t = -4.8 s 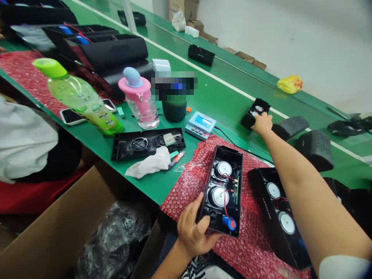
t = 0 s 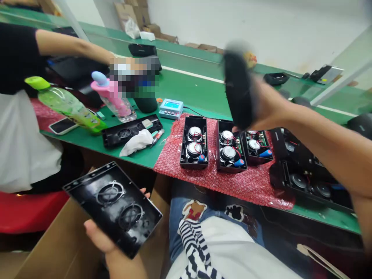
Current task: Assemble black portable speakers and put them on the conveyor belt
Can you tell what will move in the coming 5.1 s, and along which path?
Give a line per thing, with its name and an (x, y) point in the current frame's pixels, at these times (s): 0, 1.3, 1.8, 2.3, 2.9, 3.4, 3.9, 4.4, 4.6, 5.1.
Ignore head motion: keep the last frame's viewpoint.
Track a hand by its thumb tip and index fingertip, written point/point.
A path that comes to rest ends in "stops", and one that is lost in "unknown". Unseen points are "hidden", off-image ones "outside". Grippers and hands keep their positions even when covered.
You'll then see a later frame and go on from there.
black speaker housing with two drivers and blue battery: (231, 146) (231, 146) (231, 146) (231, 146) (232, 145) (222, 149) (225, 166) (229, 171) (231, 171) (233, 169)
black patterned speaker cover: (238, 89) (194, 139) (195, 138) stops
black patterned speaker cover: (115, 208) (129, 199) (139, 192) (210, 158) (278, 74) (233, 141) (234, 142) (230, 143) (231, 142) (233, 142)
left hand: (78, 227)/(117, 188) (99, 213)/(133, 182) (112, 203)/(145, 175) (185, 141)/(230, 163) (234, 159)/(234, 145) (235, 173)/(233, 160) (227, 177)/(224, 161) (228, 183)/(218, 163) stops
right hand: (233, 130)/(217, 92) (191, 141)/(179, 145) (194, 142)/(180, 145) (225, 117)/(200, 126) (278, 108)/(249, 69) (223, 115)/(229, 107) (218, 125)/(233, 118) (214, 126)/(226, 121) (215, 126)/(227, 120) (217, 124)/(231, 119)

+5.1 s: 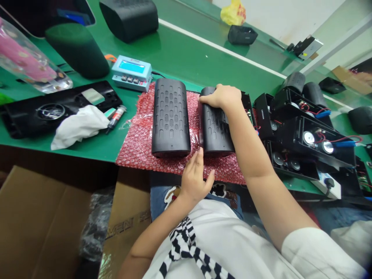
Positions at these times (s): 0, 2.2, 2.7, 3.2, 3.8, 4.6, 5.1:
black speaker housing with two drivers and blue battery: (171, 154) (153, 123) (155, 121) (154, 120) stops
black speaker housing with two drivers and blue battery: (216, 153) (196, 124) (193, 124) (191, 123) (193, 123) stops
black patterned speaker cover: (171, 116) (145, 114) (151, 110) (152, 108) (151, 108) (148, 107) (148, 107)
black patterned speaker cover: (217, 122) (181, 120) (178, 120) (176, 119) (178, 119) stops
left hand: (211, 171)/(202, 150) (161, 118)/(138, 89) (166, 120)/(143, 86) (164, 121)/(146, 86) (162, 121)/(145, 86) (159, 119)/(143, 87) unknown
right hand: (199, 100)/(216, 93) (196, 122)/(206, 101) (199, 120)/(204, 106) (196, 121)/(201, 105) (198, 120)/(202, 106) (200, 121)/(203, 105) (202, 121)/(203, 107)

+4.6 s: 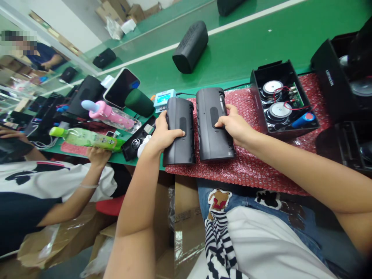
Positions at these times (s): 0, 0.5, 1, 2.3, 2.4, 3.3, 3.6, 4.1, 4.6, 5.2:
black speaker housing with two drivers and blue battery: (183, 132) (183, 132) (183, 132) (184, 133) (183, 132) (182, 134) (181, 133) (180, 136) (177, 139) (180, 141)
black speaker housing with two drivers and blue battery: (216, 125) (217, 125) (217, 125) (242, 155) (245, 153) stops
black patterned speaker cover: (171, 127) (170, 127) (170, 127) (173, 128) (173, 127) (171, 129) (172, 127) (167, 133) (160, 140) (160, 146)
black patterned speaker cover: (201, 126) (202, 125) (202, 125) (236, 116) (227, 109) stops
right hand: (216, 124)/(220, 104) (218, 124)/(222, 106) (220, 123)/(223, 104) (237, 140)/(237, 110) (216, 129)/(203, 116) (198, 132)/(183, 120) (198, 131)/(183, 121) (186, 122)/(172, 103) (182, 139)/(155, 108) (185, 144)/(162, 116)

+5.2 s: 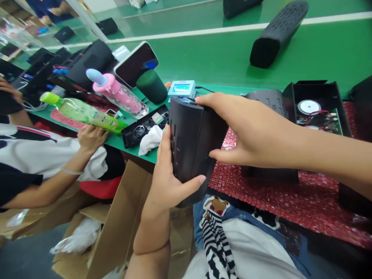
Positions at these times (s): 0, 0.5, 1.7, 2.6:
black speaker housing with two drivers and blue battery: (206, 147) (209, 145) (190, 151) (188, 159)
black patterned speaker cover: (181, 147) (184, 145) (172, 144) (167, 146)
left hand: (207, 176)/(165, 125) (210, 172)/(168, 123) (194, 168)/(168, 116) (196, 175)/(160, 117)
right hand: (212, 152)/(193, 112) (205, 152)/(194, 114) (193, 146)/(185, 106) (198, 151)/(175, 105)

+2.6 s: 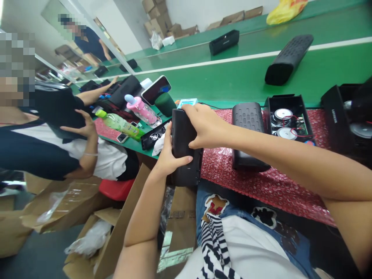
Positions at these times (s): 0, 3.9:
black speaker housing with two drivers and blue battery: (187, 149) (217, 31)
black patterned speaker cover: (174, 139) (188, 37)
left hand: (193, 160)/(170, 122) (231, 53)/(184, 24)
right hand: (194, 143)/(180, 114) (218, 2)/outside

